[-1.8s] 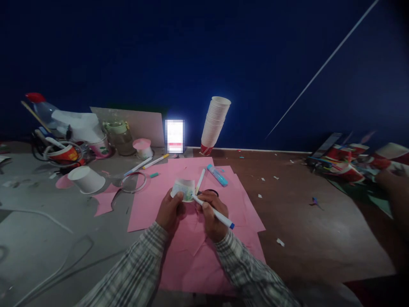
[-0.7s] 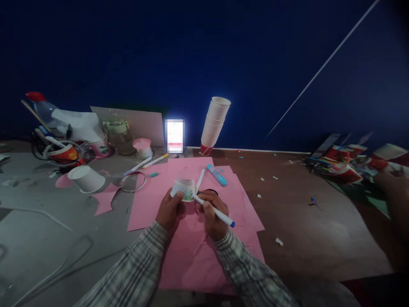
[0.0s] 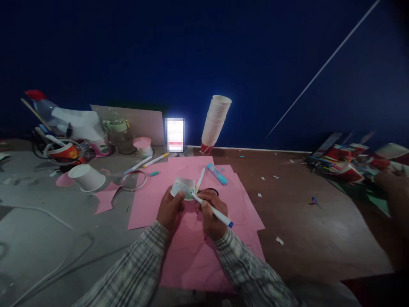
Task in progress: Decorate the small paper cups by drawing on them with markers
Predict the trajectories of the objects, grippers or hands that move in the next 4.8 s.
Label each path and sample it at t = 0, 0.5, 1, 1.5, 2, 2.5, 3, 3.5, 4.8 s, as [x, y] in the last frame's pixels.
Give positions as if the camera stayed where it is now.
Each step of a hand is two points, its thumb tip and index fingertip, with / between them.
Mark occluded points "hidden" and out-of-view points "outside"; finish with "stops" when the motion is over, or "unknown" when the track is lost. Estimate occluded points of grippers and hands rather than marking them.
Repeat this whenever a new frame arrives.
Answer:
small white paper cup with pink base and green drawing: [183, 189] [182, 189] [183, 189] [184, 189] [183, 189] [183, 188] [184, 189] [185, 186] [199, 195]
white marker with blue end: [213, 211] [212, 210] [213, 209] [215, 208] [213, 209] [214, 208] [214, 210] [223, 199] [217, 193]
left hand: [186, 189]/[180, 193] [187, 190]/[180, 189] [186, 190]/[181, 189] [187, 191]/[182, 190] [186, 190]/[182, 190] [185, 188]/[180, 193] [185, 188]/[181, 193] [180, 186]/[186, 194] [205, 208]/[197, 193]
right hand: [204, 201]/[197, 198] [204, 200]/[196, 198] [205, 199]/[197, 197] [206, 198]/[199, 195] [205, 198]/[198, 196] [205, 198]/[198, 195] [205, 200]/[197, 196] [217, 186]/[209, 179] [203, 186]/[207, 177]

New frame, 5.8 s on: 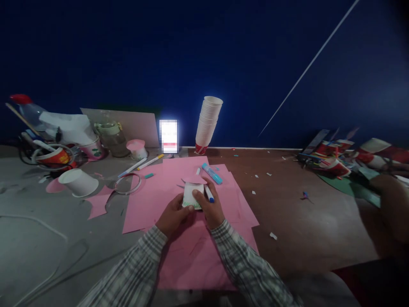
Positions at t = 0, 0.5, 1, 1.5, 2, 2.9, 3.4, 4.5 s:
small white paper cup with pink base and green drawing: [193, 194] [182, 185] stops
white marker with blue end: [209, 194] [219, 203] [214, 206] [213, 206] [212, 205] [212, 205] [213, 203] [214, 200]
left hand: [197, 204]/[194, 197] [185, 195]/[183, 193] [186, 197]/[183, 191] stops
right hand: [193, 190]/[199, 178] [220, 195]/[204, 188] [206, 195]/[194, 194] [205, 194]/[192, 194] [204, 194]/[192, 195] [202, 193]/[191, 196] [202, 192]/[193, 196] [200, 191]/[196, 195]

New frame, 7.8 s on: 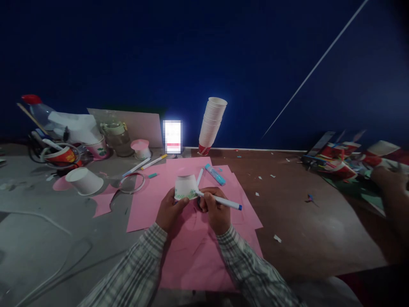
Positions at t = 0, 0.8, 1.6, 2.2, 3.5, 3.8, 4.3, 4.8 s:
white marker with blue end: [219, 200] [217, 199] [217, 204] [213, 207] stops
right hand: [207, 191]/[202, 194] [205, 191]/[200, 194] [203, 197]/[197, 197] [198, 199]/[193, 199] [200, 197]/[194, 199] unknown

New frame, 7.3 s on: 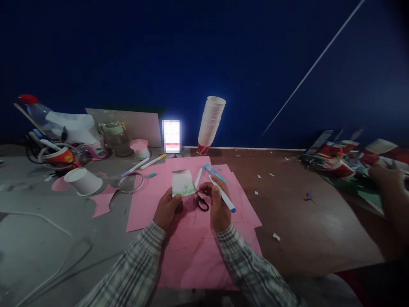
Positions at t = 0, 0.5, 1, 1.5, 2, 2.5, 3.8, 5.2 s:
small white paper cup with pink base and green drawing: [183, 182] [186, 184] [185, 185] [184, 188] [185, 190] [185, 190] [168, 177] [167, 188]
blue marker cap: hidden hidden hidden [174, 203] [176, 204] [176, 204] [168, 199] [145, 188]
left hand: [183, 191]/[183, 193] [183, 194]/[189, 193] [187, 194]/[186, 192] [189, 198]/[180, 183] [192, 201]/[180, 185] [192, 202]/[180, 186] [168, 180]/[173, 186] [157, 187]/[151, 175]
right hand: [216, 185]/[210, 178] [210, 188]/[206, 178] [204, 191]/[206, 179] [204, 189]/[207, 178] [203, 190]/[206, 178] [202, 190]/[205, 179] [214, 186]/[208, 183] [210, 188]/[206, 182]

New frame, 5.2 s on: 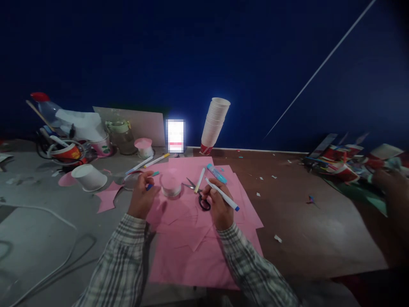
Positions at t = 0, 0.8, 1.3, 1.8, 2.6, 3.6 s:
white marker with blue end: [223, 195] [222, 190] [215, 191] [211, 194] [220, 186] [204, 188]
blue marker cap: [149, 186] [190, 200] [192, 203] [194, 205] [209, 196] [208, 196]
left hand: [161, 185]/[155, 173] [199, 203]/[200, 202] [199, 207]/[202, 204] [195, 207]/[197, 206] [164, 190]/[163, 182] [169, 198]/[165, 184]
right hand: [213, 188]/[209, 182] [216, 183]/[207, 185] [206, 184]/[201, 196] [200, 186]/[192, 200] [212, 178]/[210, 192] [163, 154]/[165, 153]

